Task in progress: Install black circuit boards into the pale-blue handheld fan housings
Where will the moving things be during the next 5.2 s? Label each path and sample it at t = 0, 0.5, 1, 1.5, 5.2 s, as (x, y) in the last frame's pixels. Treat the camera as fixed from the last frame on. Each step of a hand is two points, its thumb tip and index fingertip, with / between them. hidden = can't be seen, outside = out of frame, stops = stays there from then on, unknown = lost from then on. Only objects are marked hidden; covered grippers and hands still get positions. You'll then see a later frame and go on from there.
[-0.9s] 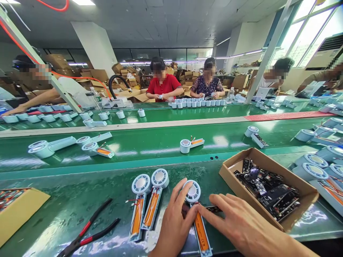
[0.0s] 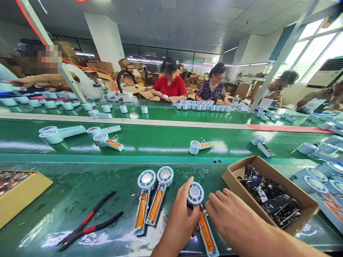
pale-blue handheld fan housing: (201, 216) (201, 214) (201, 208) (206, 210) (195, 142)
black circuit board: (208, 212) (216, 220) (210, 217) (214, 222) (197, 148)
left hand: (195, 206)/(193, 179) (194, 206)/(189, 183) (195, 206)/(190, 184) (198, 205)/(189, 183) (120, 143)/(132, 144)
right hand: (219, 222)/(211, 218) (212, 222)/(208, 212) (208, 220)/(204, 208) (227, 231)/(218, 222) (191, 144)/(193, 143)

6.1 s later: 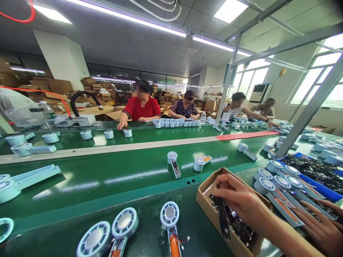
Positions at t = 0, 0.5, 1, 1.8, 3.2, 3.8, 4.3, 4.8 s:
black circuit board: (222, 214) (197, 242) outside (148, 250) outside outside (159, 254) (157, 252)
right hand: (224, 196)/(212, 200) outside/(189, 233) (178, 217)/(177, 222) (177, 225)/(176, 233) (171, 241)/(166, 255) (169, 242)/outside outside/(182, 233) (174, 248)/(166, 238)

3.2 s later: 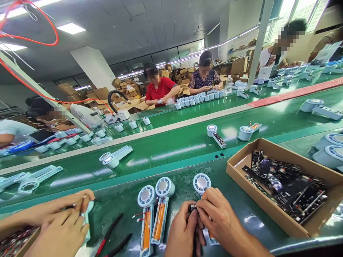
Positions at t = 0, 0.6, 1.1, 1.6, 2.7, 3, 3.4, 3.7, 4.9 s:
black circuit board: (193, 216) (194, 215) (193, 211) stops
left hand: (199, 208)/(201, 211) (196, 210)/(202, 209) (196, 207)/(198, 202) (193, 209)/(193, 197) (195, 208)/(197, 202) (194, 209)/(194, 198) (195, 212)/(196, 198) (194, 211)/(195, 197) (193, 211)/(193, 196)
right hand: (201, 205)/(198, 214) (200, 205)/(198, 215) (220, 223)/(211, 200) (205, 210)/(196, 201) (201, 205)/(197, 211) (201, 202)/(198, 210) (195, 206)/(201, 219) (196, 203)/(200, 218) (205, 206)/(200, 212)

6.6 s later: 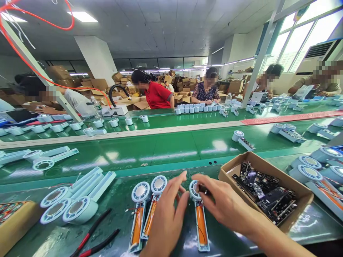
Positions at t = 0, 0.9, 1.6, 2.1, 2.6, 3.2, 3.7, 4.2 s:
pale-blue handheld fan housing: (200, 213) (201, 212) (201, 214) (199, 215) (202, 212) (203, 207) (205, 207) (207, 205)
black circuit board: (204, 190) (212, 208) (211, 204) (211, 211) (211, 210) (210, 213) (213, 218) (214, 217)
left hand: (187, 192)/(188, 174) (200, 204)/(199, 181) (198, 205)/(199, 182) (196, 208)/(198, 183) (197, 206)/(196, 180) (196, 204)/(191, 181) (200, 202)/(193, 180) (202, 200)/(193, 180)
right hand: (204, 193)/(191, 182) (218, 210)/(219, 208) (225, 213)/(212, 205) (210, 218)/(201, 212) (205, 213)/(206, 204) (204, 211)/(204, 203) (224, 226)/(216, 220) (220, 232)/(212, 225)

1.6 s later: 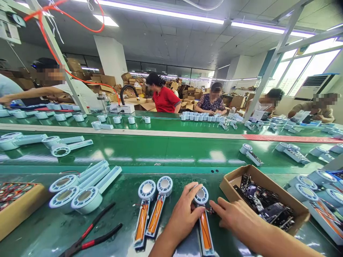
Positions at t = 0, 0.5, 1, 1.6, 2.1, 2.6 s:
black circuit board: (213, 210) (215, 215) (213, 215) (212, 218) (215, 224) (216, 222)
left hand: (202, 209)/(203, 187) (199, 211)/(203, 187) (200, 210)/(200, 184) (199, 207)/(196, 185) stops
right hand: (226, 221)/(213, 211) (213, 221)/(205, 215) (208, 217)/(208, 209) (207, 215)/(207, 208) (226, 232)/(217, 226) (223, 237)/(214, 230)

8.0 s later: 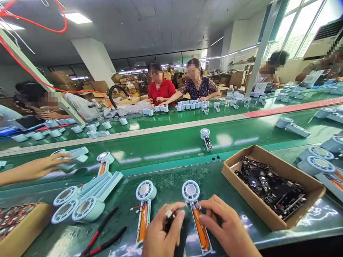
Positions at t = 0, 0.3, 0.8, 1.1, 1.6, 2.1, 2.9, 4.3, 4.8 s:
black circuit board: hidden (179, 211) (169, 216) (175, 219) (183, 220) (184, 217) (179, 216) (182, 217) (183, 218)
right hand: (203, 215)/(199, 210) (203, 203)/(202, 210) (191, 213)/(189, 224) (191, 213)/(186, 221) (190, 214)/(188, 225) (194, 209)/(191, 217) (203, 210)/(198, 208) (193, 213)/(185, 217) (190, 210)/(191, 222)

